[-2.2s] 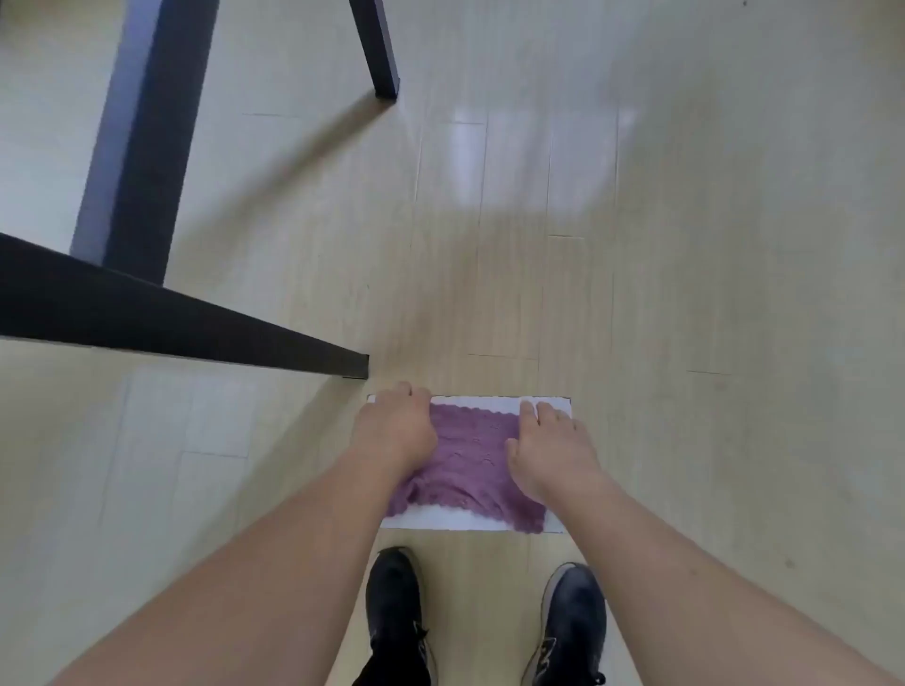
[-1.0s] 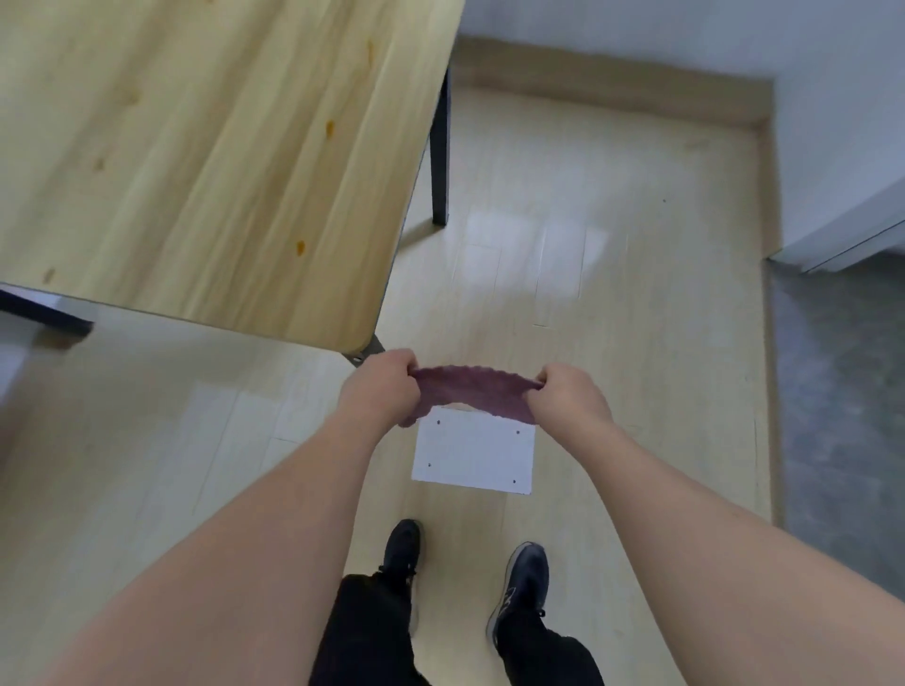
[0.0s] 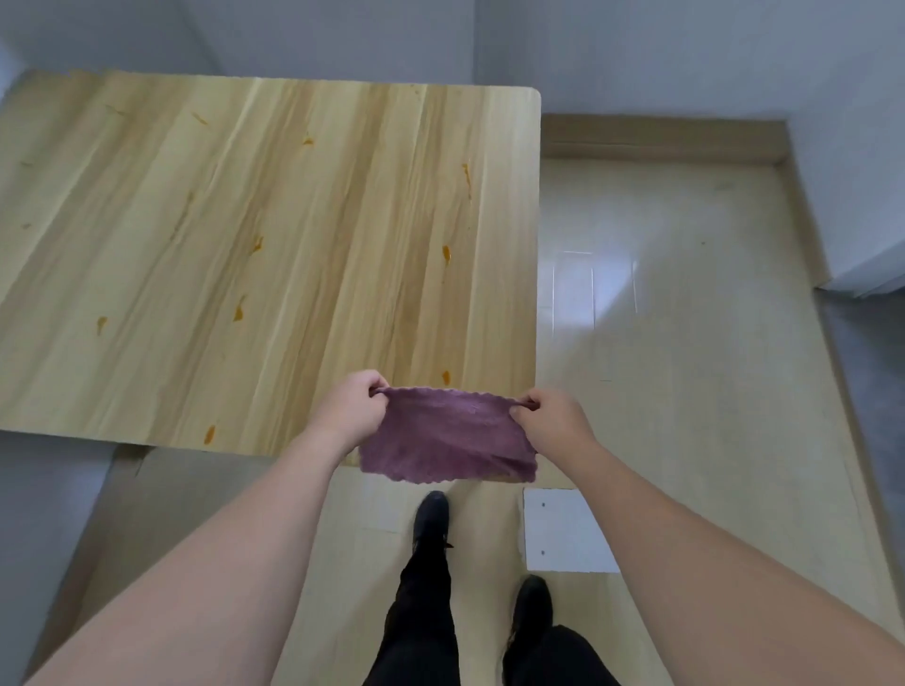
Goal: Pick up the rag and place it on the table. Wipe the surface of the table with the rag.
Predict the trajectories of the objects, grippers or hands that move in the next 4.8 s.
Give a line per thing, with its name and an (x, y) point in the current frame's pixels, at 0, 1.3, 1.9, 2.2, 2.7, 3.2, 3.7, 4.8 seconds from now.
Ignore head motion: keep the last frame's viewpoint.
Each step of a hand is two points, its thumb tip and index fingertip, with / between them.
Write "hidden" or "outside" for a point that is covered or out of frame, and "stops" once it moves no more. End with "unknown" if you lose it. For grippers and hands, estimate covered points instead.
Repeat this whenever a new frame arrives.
purple rag: (448, 434) (455, 362) (456, 312) (458, 293) (463, 261) (466, 234) (470, 209) (471, 190)
left hand: (380, 396)/(389, 403) (444, 356)/(443, 323) (448, 305)/(446, 275) (450, 284)/(446, 255) (455, 252)/(450, 223) (459, 222)/(454, 197) (464, 197)/(458, 170) (465, 179)/(453, 153)
right hand: (516, 406)/(510, 413) (477, 349)/(490, 320) (478, 301)/(492, 274) (480, 281)/(493, 254) (483, 248)/(496, 224) (485, 222)/(498, 198) (488, 196)/(500, 172) (488, 176)/(494, 155)

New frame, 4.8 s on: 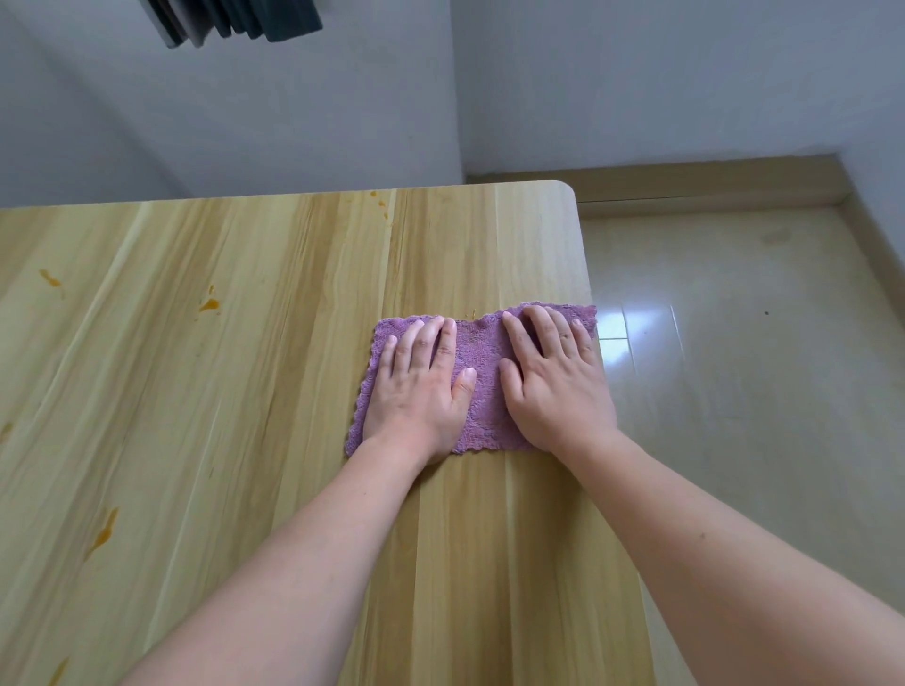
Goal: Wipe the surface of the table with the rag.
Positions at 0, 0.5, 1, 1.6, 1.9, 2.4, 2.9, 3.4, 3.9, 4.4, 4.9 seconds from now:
purple rag: (481, 379) (484, 341) (487, 297) (485, 248) (486, 232) (452, 229) (361, 231) (359, 232) (355, 251) (348, 285) (343, 321)
left hand: (468, 367)/(443, 313) (470, 324)/(447, 275) (479, 283)/(453, 236) (477, 233)/(453, 191) (478, 218)/(455, 177) (442, 215)/(425, 175) (346, 214)/(330, 177) (344, 217)/(327, 181) (340, 239)/(323, 200) (334, 272)/(315, 229) (327, 308)/(308, 262)
right hand: (508, 357)/(513, 311) (508, 319)/(516, 274) (508, 275)/(516, 234) (505, 223)/(512, 188) (506, 209)/(513, 175) (471, 209)/(483, 175) (374, 208)/(389, 177) (373, 212)/(388, 179) (370, 234)/(385, 198) (364, 270)/(381, 231) (359, 306)/(376, 263)

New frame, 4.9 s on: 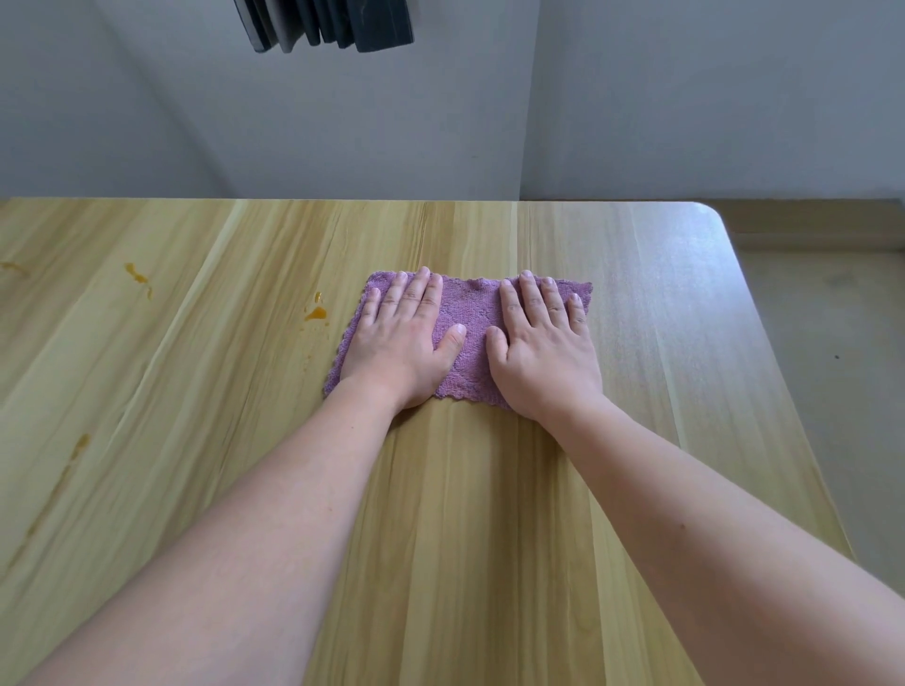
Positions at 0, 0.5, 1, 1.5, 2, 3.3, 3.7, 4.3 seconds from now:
purple rag: (470, 338) (470, 395) (473, 522) (492, 661) outside outside outside outside
left hand: (456, 322)/(430, 270) (454, 378)/(426, 317) (451, 502)/(418, 426) (465, 645)/(421, 546) outside outside outside outside
right hand: (497, 323)/(512, 276) (500, 384)/(514, 327) (513, 516)/(525, 437) (537, 661)/(549, 557) outside outside outside outside

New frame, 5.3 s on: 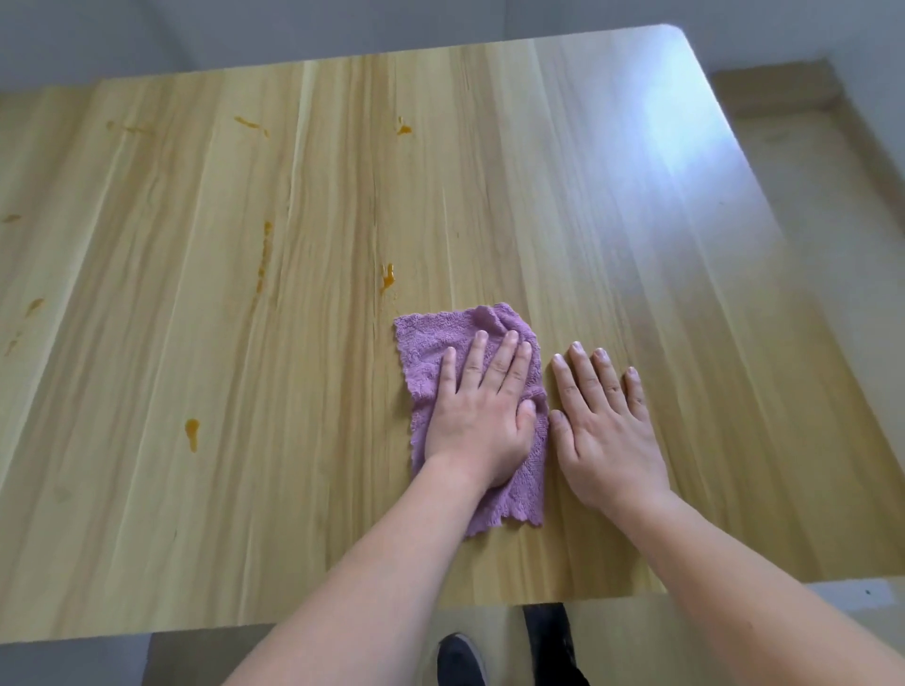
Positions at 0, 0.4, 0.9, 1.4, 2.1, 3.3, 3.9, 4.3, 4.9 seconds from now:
purple rag: (474, 413) (388, 400) (379, 389) (383, 320) (425, 255) (416, 210) (375, 183) (387, 152) (407, 144)
left hand: (525, 398)/(517, 342) (420, 365)/(398, 316) (402, 348)/(366, 308) (428, 297)/(408, 249) (459, 270)/(477, 221) (459, 233)/(460, 179) (407, 157)/(381, 126) (414, 126)/(400, 98) (438, 123)/(424, 95)
right hand: (560, 409)/(564, 357) (559, 409)/(565, 356) (503, 278)/(506, 233) (502, 264)/(509, 225) (502, 267)/(510, 231) (493, 161)/(492, 133) (480, 118)/(488, 89) stops

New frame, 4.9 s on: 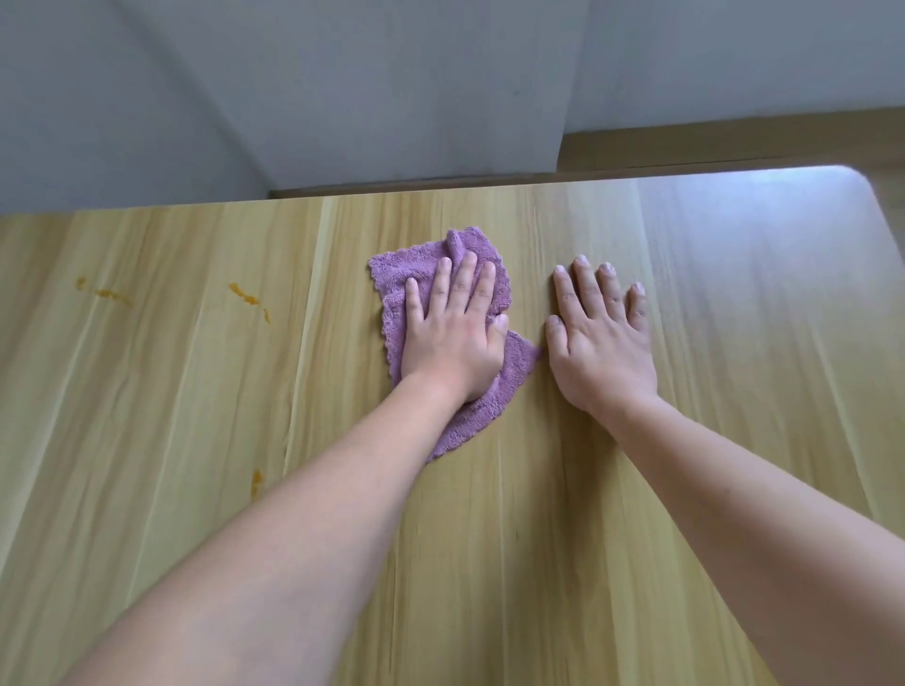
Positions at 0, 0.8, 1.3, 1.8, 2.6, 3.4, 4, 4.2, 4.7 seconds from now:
purple rag: (451, 337) (462, 347) (475, 265) (453, 266) (402, 296) (298, 284) (246, 277) (222, 284) (232, 307)
left hand: (496, 315)/(478, 265) (507, 327)/(487, 274) (526, 235)/(524, 191) (507, 258)/(502, 210) (446, 271)/(428, 226) (336, 251)/(319, 213) (271, 238)/(264, 207) (242, 241)/(227, 214) (260, 273)/(250, 237)
right hand: (558, 316)/(567, 269) (557, 317)/(567, 269) (558, 315)/(568, 266) (560, 313)/(570, 264) (531, 282)/(547, 259) (509, 286)/(529, 238) (375, 307)/(397, 255) stops

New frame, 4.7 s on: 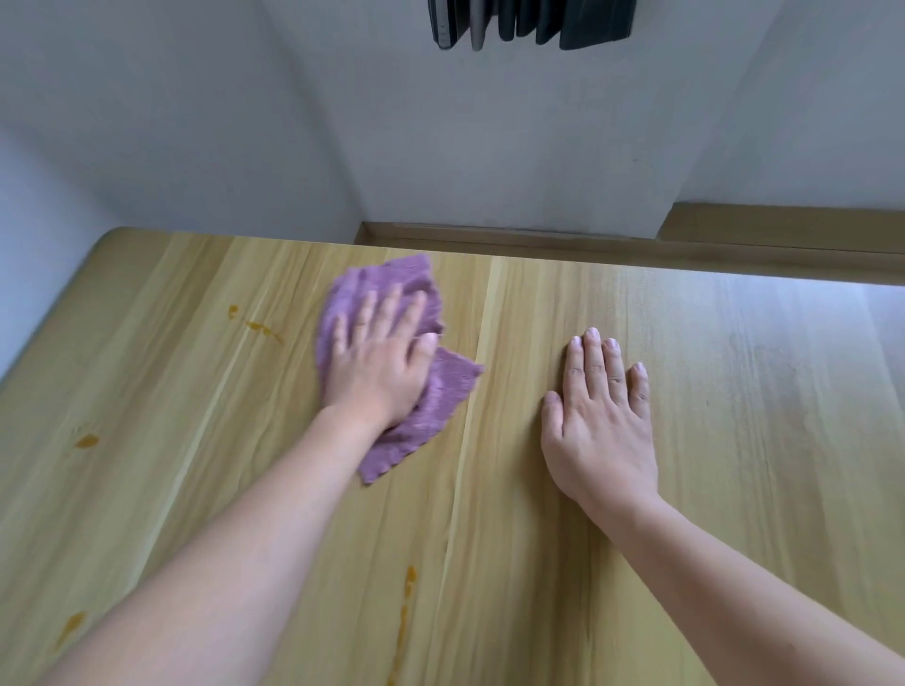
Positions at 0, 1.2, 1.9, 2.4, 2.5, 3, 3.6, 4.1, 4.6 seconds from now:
purple rag: (389, 362) (456, 438) (344, 489) (367, 569) (354, 569) (351, 563) outside outside outside
left hand: (428, 333)/(416, 290) (493, 428)/(491, 370) (385, 464)/(356, 408) (410, 557)/(388, 474) (398, 558)/(377, 475) (398, 556)/(380, 477) outside/(424, 612) outside outside/(352, 682)
right hand: (559, 393)/(584, 336) (579, 498)/(604, 431) (577, 500)/(602, 432) (582, 493)/(601, 428) (584, 493)/(602, 431) outside/(597, 616) outside/(598, 601) outside/(596, 599) outside/(598, 606)

